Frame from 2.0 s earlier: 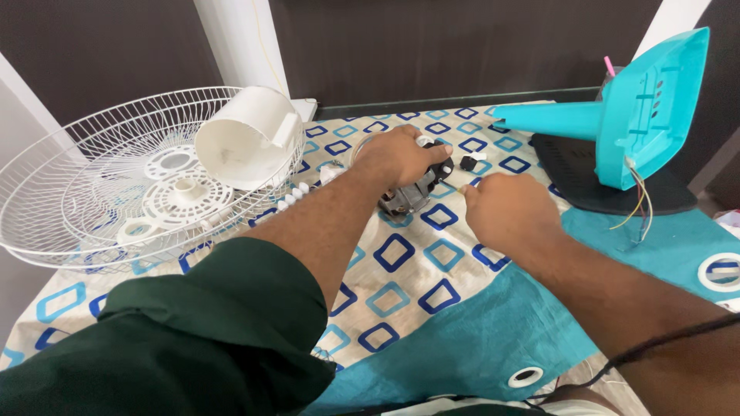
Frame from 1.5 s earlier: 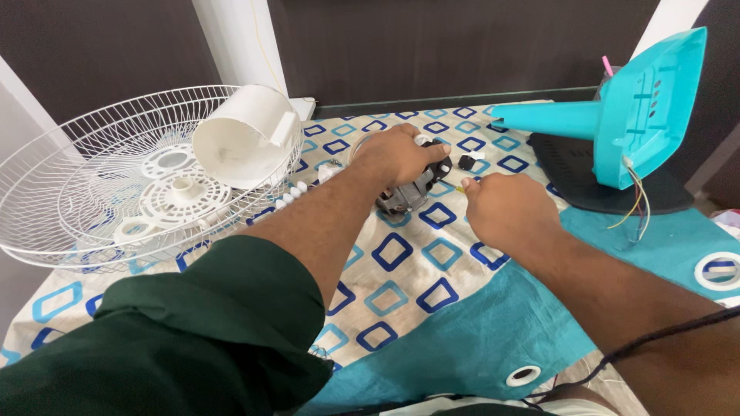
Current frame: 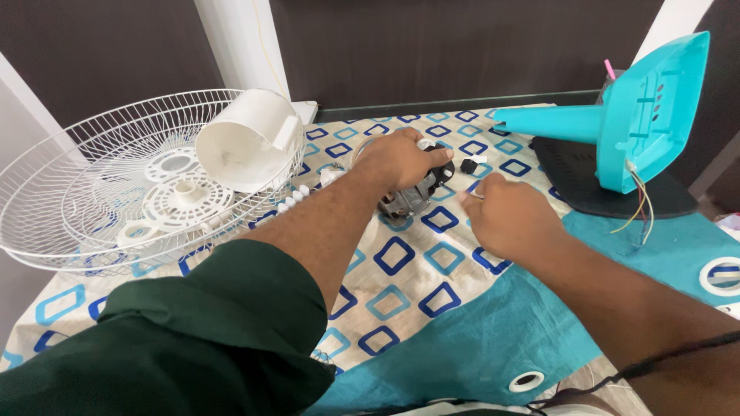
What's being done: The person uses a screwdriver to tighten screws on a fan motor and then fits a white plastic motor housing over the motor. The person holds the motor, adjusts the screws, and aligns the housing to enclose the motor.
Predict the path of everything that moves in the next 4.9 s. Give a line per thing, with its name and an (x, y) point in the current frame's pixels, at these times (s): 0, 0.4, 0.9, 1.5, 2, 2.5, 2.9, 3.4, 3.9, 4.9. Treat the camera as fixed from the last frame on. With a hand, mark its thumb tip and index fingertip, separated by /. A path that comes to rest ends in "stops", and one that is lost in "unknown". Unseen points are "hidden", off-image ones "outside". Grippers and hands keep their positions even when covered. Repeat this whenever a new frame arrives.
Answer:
yellow-handled screwdriver: (472, 195) (475, 193) (465, 203) (462, 219) (462, 214) (460, 213) (466, 207) (476, 206) (461, 194) (467, 193)
right hand: (462, 195)/(484, 193) (476, 204)/(479, 193) (469, 212)/(460, 218) (470, 217)/(448, 235) (476, 214)/(446, 225) (476, 214)/(443, 223) (458, 214)/(466, 216) (462, 193)/(475, 207) (461, 194)/(474, 210) (472, 185)/(489, 211)

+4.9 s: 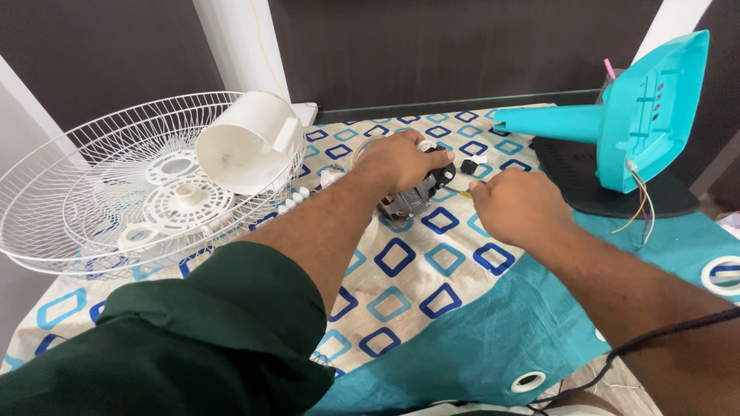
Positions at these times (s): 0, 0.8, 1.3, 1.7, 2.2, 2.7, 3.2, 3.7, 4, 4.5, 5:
yellow-handled screwdriver: (467, 194) (480, 192) (472, 186) (464, 182) (464, 174) (463, 181) (464, 217) (454, 228) (457, 228) (465, 211) (469, 211)
right hand: (471, 186)/(489, 211) (465, 203)/(482, 196) (477, 191)/(480, 188) (476, 187)/(484, 189) (468, 169)/(474, 168) (467, 181)/(471, 182) (470, 217)/(459, 227) (459, 220)/(446, 236) (457, 220)/(447, 234) (459, 216)/(465, 213) (470, 197)/(453, 222)

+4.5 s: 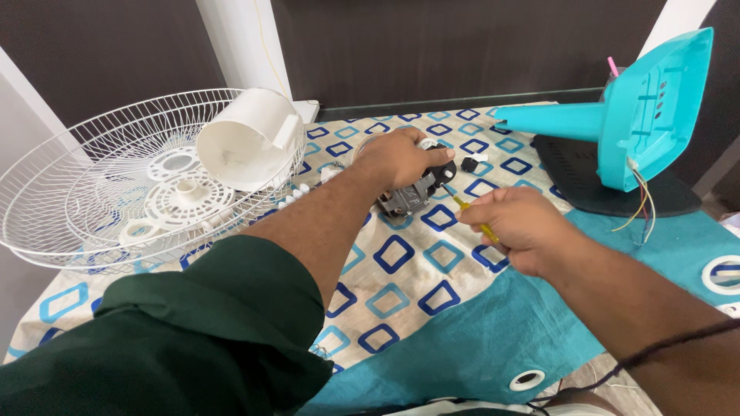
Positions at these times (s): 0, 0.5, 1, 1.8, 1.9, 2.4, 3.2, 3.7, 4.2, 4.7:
right hand: (461, 214)/(467, 212) (472, 196)/(455, 221) (480, 199)/(462, 219) (474, 202)/(453, 214) (471, 202)/(454, 215) (466, 201)/(458, 213) (457, 198)/(459, 214) (469, 207)/(468, 223) (463, 214)/(464, 200) (473, 197)/(459, 210)

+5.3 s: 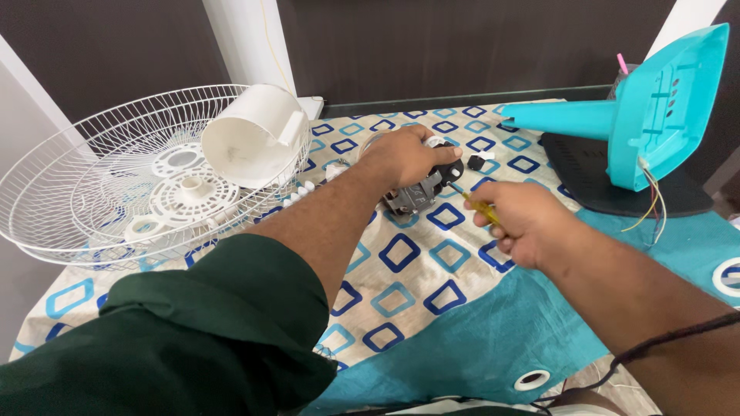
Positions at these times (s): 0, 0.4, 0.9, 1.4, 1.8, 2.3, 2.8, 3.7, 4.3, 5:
yellow-handled screwdriver: (479, 207) (479, 210) (476, 210) (472, 193) (493, 196) (473, 184) (474, 172) (471, 167) (483, 199) (459, 226)
right hand: (470, 198)/(470, 207) (474, 196)/(460, 210) (475, 185)/(467, 216) (477, 199)/(482, 201) (475, 202)/(483, 197) (478, 191)/(482, 192) (481, 183)/(491, 194) (473, 175)/(477, 174) (483, 217)/(473, 211) (466, 223)/(445, 225)

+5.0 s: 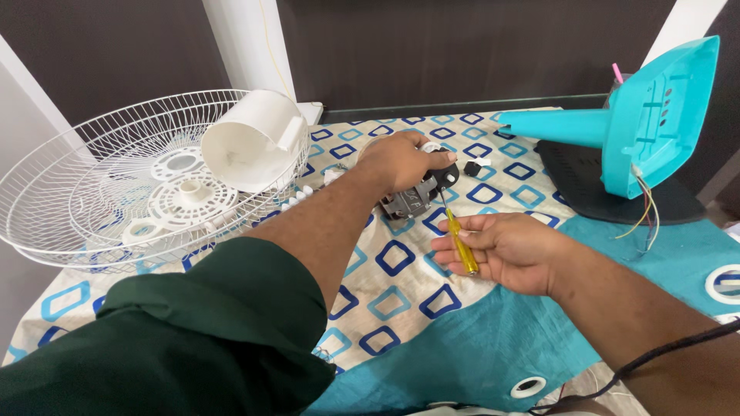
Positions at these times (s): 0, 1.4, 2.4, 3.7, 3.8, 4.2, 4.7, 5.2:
yellow-handled screwdriver: (456, 231) (460, 228) (479, 198) (475, 192) (460, 191) (465, 191) (510, 206) (494, 206)
left hand: (454, 158)/(420, 141) (452, 159)/(419, 142) (452, 159)/(420, 143) (451, 159)/(417, 143) (452, 160)/(419, 143) (453, 160)/(420, 144) (442, 143)/(430, 154) (451, 143)/(424, 154)
right hand: (462, 229)/(442, 230) (473, 223)/(447, 227) (478, 209)/(473, 192) (462, 199)/(468, 188) (462, 189)/(493, 174) (480, 203)/(475, 204) (494, 211)/(509, 203) (476, 208)/(486, 190)

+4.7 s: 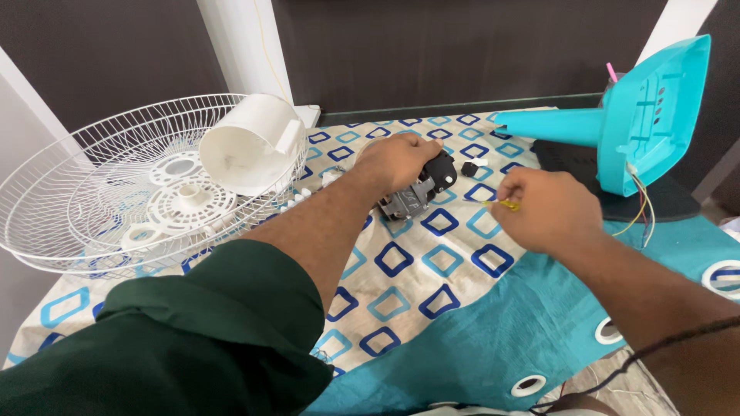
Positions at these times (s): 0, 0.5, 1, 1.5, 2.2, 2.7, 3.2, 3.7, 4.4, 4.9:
yellow-handled screwdriver: (506, 205) (491, 205) hidden hidden (512, 221) (512, 221) (512, 221) (512, 221) (500, 209) (491, 200)
left hand: (438, 143)/(427, 154) (448, 143)/(421, 154) (440, 142)/(423, 158) (454, 154)/(417, 153) (453, 151)/(419, 155) (444, 143)/(422, 161) (434, 126)/(417, 161) (435, 120)/(420, 156) (453, 164)/(419, 170) (450, 157)/(415, 161)
right hand: (491, 210)/(506, 202) (473, 207)/(484, 190) (447, 190)/(440, 201) (443, 186)/(443, 192) (440, 196)/(449, 206) (450, 187)/(450, 192) (447, 169)/(453, 163) (447, 167)/(456, 168) (450, 173)/(456, 169) (491, 213)/(506, 218)

